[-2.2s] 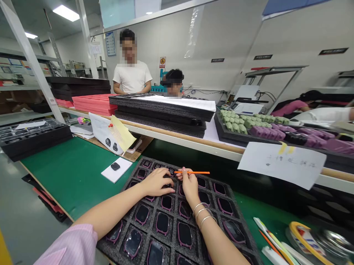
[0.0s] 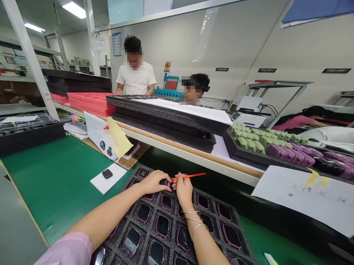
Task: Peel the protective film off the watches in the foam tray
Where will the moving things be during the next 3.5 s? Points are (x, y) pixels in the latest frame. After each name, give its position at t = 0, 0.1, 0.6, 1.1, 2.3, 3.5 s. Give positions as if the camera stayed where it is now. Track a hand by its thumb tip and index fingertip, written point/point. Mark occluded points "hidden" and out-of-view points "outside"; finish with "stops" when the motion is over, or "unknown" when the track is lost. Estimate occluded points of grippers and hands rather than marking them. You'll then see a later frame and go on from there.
orange stick tool: (190, 176) (189, 176) (187, 176) (187, 177) (174, 184) (165, 185)
purple smartwatch: hidden hidden hidden hidden (153, 177) (146, 173)
left hand: (171, 192)/(171, 183) (171, 192)/(171, 184) (170, 192)/(169, 178) (158, 182)/(156, 176) (155, 178)/(156, 174) (150, 178)/(151, 172)
right hand: (179, 170)/(175, 176) (179, 171)/(174, 177) (176, 172)/(174, 178) (173, 172)/(172, 175) (163, 178)/(164, 180) (156, 180)/(155, 177)

